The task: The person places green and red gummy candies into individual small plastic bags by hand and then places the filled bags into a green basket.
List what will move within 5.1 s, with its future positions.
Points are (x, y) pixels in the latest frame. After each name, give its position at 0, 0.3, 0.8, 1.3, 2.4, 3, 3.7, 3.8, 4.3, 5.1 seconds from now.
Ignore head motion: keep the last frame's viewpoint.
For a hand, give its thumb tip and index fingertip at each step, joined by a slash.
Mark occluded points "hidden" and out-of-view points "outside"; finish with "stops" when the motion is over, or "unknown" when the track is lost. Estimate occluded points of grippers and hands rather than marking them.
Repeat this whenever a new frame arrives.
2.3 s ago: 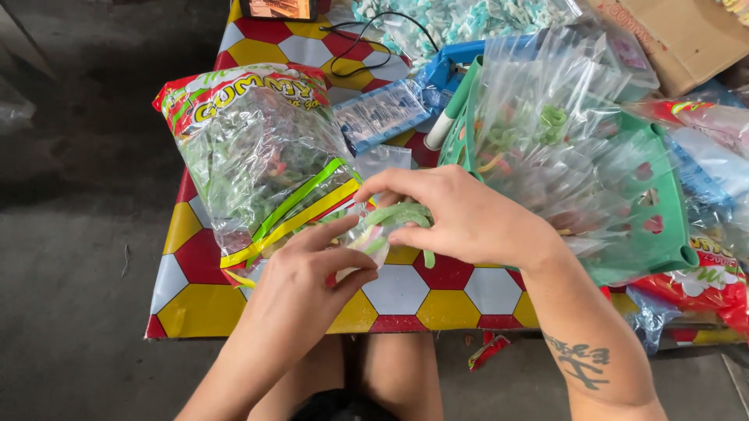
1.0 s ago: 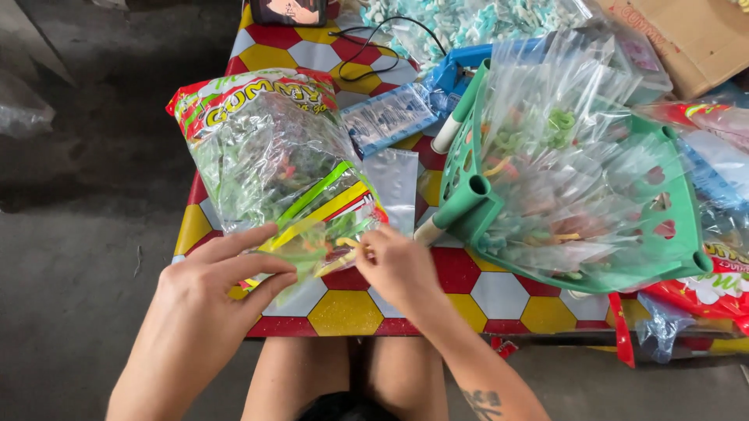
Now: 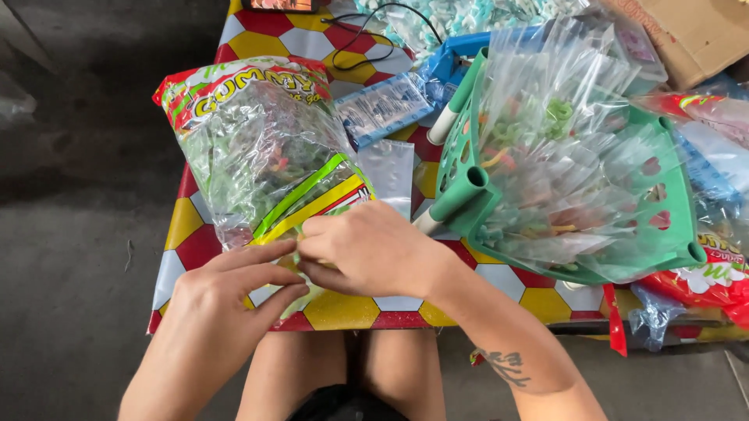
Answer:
small clear plastic bag: (295, 278) (304, 280) (296, 249) (264, 266) (261, 270) (261, 272) (283, 270) (317, 273) (337, 262) (239, 271)
yellow gummy worm: (330, 264) (325, 273) (315, 246) hidden hidden hidden hidden hidden hidden hidden
bunch of green gummy worms: hidden hidden hidden hidden (343, 227) (337, 229) (372, 236) (398, 240) (340, 256) (258, 280)
left hand: (302, 290)/(301, 280) (312, 301)/(318, 294) (286, 272)/(289, 266) (253, 302)/(254, 294) (251, 303)/(251, 298) (249, 305)/(248, 298) (284, 310)/(284, 299) (317, 307)/(318, 295) (351, 289)/(348, 286) (241, 305)/(235, 305)
right hand: (301, 263)/(324, 257) (321, 279)/(328, 265) (356, 199)/(337, 190) (352, 238)/(346, 245) (355, 219)/(354, 233) (342, 235)/(347, 223) (374, 249)/(389, 247) (388, 251)/(409, 242) (354, 265)/(350, 251) (349, 259)/(334, 242)

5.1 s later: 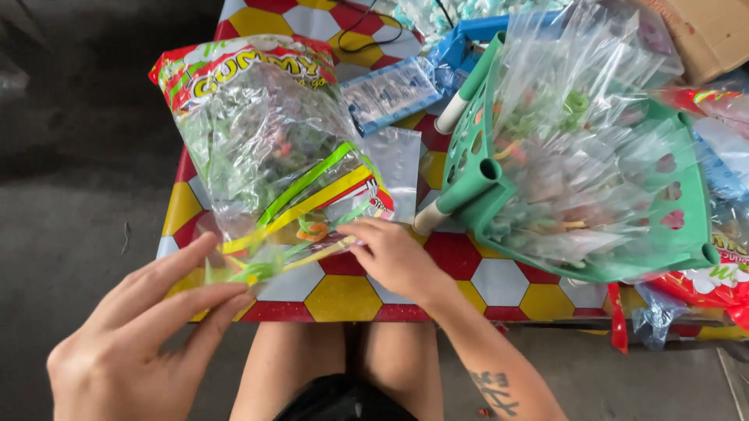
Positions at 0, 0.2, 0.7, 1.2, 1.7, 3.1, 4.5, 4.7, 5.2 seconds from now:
small clear plastic bag: (240, 260) (222, 273) (219, 275) (233, 275) (332, 245) (450, 287) hidden hidden hidden
bunch of green gummy worms: (260, 269) (248, 282) (250, 281) (259, 280) hidden hidden hidden hidden hidden
green and orange gummy worms: (312, 227) (312, 227) (326, 222) (327, 228) (364, 221) hidden hidden hidden hidden
left hand: (241, 295)/(236, 296) (222, 293)/(221, 295) (224, 297)/(223, 291) (235, 298)/(232, 293) (340, 285)/(337, 278) (471, 291)/(473, 259) (403, 220)/(398, 219) (396, 219)/(395, 217) (435, 185)/(415, 188)
right hand: (352, 248)/(337, 230) (309, 250)/(317, 222) (339, 234)/(338, 230) (327, 236)/(327, 221) (360, 231)/(351, 202) (411, 332)/(408, 306) (630, 191)/(657, 149) (589, 249)/(593, 226) (536, 273)/(537, 258)

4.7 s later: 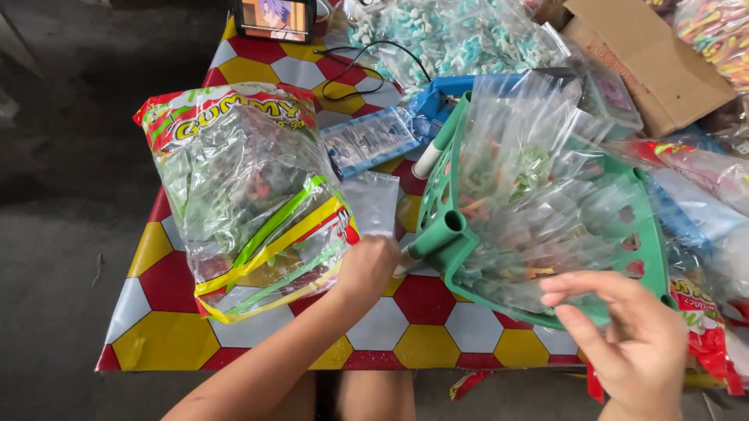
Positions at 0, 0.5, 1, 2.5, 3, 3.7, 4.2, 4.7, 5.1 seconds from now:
small clear plastic bag: (372, 208) (373, 200) (383, 356) (198, 406) (229, 414) (289, 336) (368, 280) (358, 307) (307, 298)
bunch of green gummy worms: hidden hidden hidden hidden (312, 264) (354, 263) (389, 266) (330, 330) (296, 334)
left hand: (380, 257)/(379, 255) (418, 228)/(398, 231) (360, 357)/(364, 344) outside outside (270, 353)/(270, 341) (364, 323)/(366, 321) (356, 292)/(357, 292) (290, 266)/(295, 252)
right hand: (562, 302)/(565, 279) (513, 322)/(514, 307) (389, 354)/(414, 278) (268, 228)/(262, 214) (314, 267)/(318, 264) (354, 265)/(346, 245) (389, 285)/(375, 238) (444, 200)/(445, 165) (360, 316)/(330, 260)

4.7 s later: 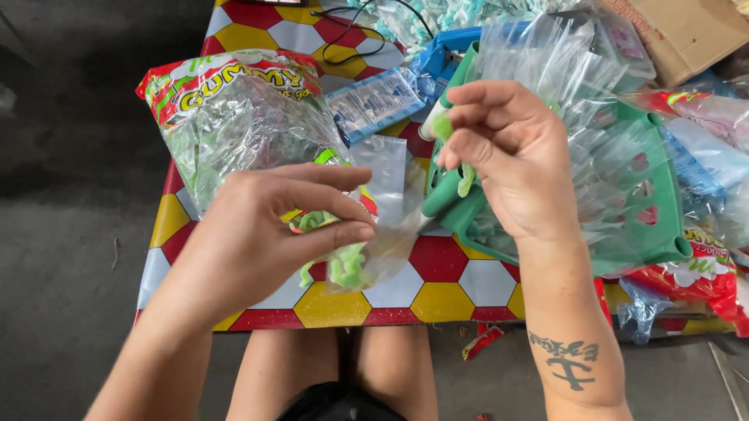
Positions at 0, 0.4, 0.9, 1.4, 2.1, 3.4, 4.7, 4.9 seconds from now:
small clear plastic bag: (372, 248) (324, 239) (279, 251) (171, 291) (190, 293) (328, 263) (217, 262) (231, 263)
bunch of green gummy worms: (348, 267) (317, 265) (265, 278) (172, 323) (186, 318) hidden hidden hidden
red, yellow and green gummy worms: (288, 240) (288, 240) (288, 240) (288, 240) (310, 229) (348, 224) (226, 272) (238, 278)
left hand: (371, 229)/(371, 232) (306, 200)/(309, 189) (233, 225)/(245, 218) (149, 354)/(153, 333) (168, 338)/(167, 326) (343, 306)/(342, 300) (215, 298)/(217, 288) (218, 303)/(227, 296)
right hand: (451, 138)/(452, 102) (374, 261)/(342, 213) (310, 293)/(316, 278) (326, 241)/(296, 225) (312, 232)/(311, 222) (378, 232)/(378, 233) (317, 257)/(326, 234) (304, 256)/(319, 232)

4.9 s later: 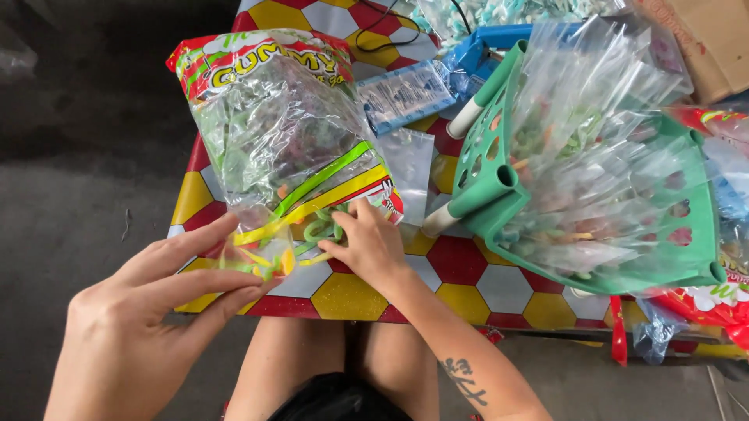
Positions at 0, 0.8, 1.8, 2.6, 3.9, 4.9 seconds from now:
small clear plastic bag: (258, 248) (362, 232) (583, 249) (542, 112) (560, 119) (560, 119)
small clear plastic bag: hidden hidden hidden (404, 162) (398, 340) (222, 303)
red, yellow and green gummy worms: (267, 264) (384, 247) hidden hidden hidden hidden
bunch of green gummy worms: (325, 226) (422, 193) hidden hidden hidden hidden
left hand: (245, 289)/(256, 282) (374, 274)/(376, 267) (665, 246)/(699, 166) (401, 212)/(404, 212) (379, 338)/(382, 319) (171, 348)/(186, 336)
right hand: (321, 244)/(337, 221) (399, 216)/(381, 184) (520, 273)/(537, 223) (552, 158)/(570, 139) (407, 317)/(401, 310) (293, 201)/(295, 189)

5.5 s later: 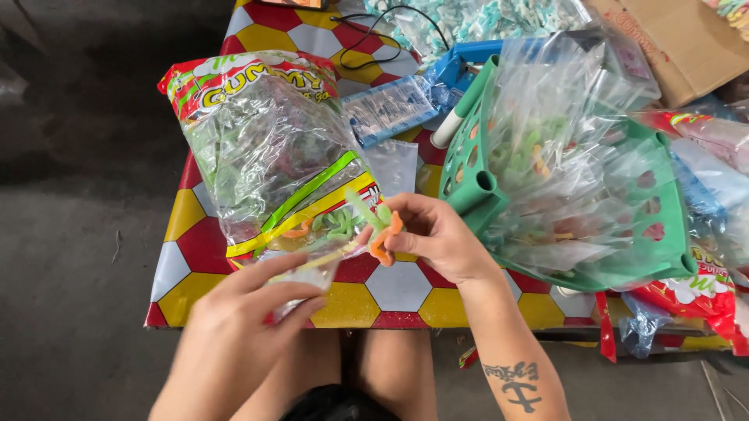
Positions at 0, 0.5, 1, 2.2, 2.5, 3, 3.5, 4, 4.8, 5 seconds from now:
small clear plastic bag: (302, 281) (346, 251) (290, 241) (257, 262) (258, 266) (260, 265) (262, 263) (276, 256) (333, 237) (341, 229)
green and orange gummy worms: (378, 228) (364, 228) (287, 233) (273, 271) (277, 272) (277, 274) (281, 273) (293, 265) hidden hidden
bunch of green gummy worms: (339, 222) (339, 222) (339, 222) (339, 222) (330, 228) (330, 226) (323, 229) (315, 232) (355, 203) (380, 186)
left hand: (316, 302)/(317, 296) (365, 275)/(371, 268) (279, 268)/(280, 265) (256, 295)/(257, 286) (256, 299)/(257, 291) (261, 299)/(259, 291) (259, 298)/(261, 288) (277, 288)/(278, 279) (361, 248)/(361, 237) (355, 248)/(355, 240)
right hand: (386, 243)/(378, 217) (382, 238)/(365, 216) (330, 217)/(324, 214) (338, 248)/(343, 220) (332, 237)/(354, 238) (336, 229)/(340, 225) (309, 230)/(320, 235) (338, 229)/(328, 223) (331, 210)/(321, 201) (340, 194)/(328, 167)

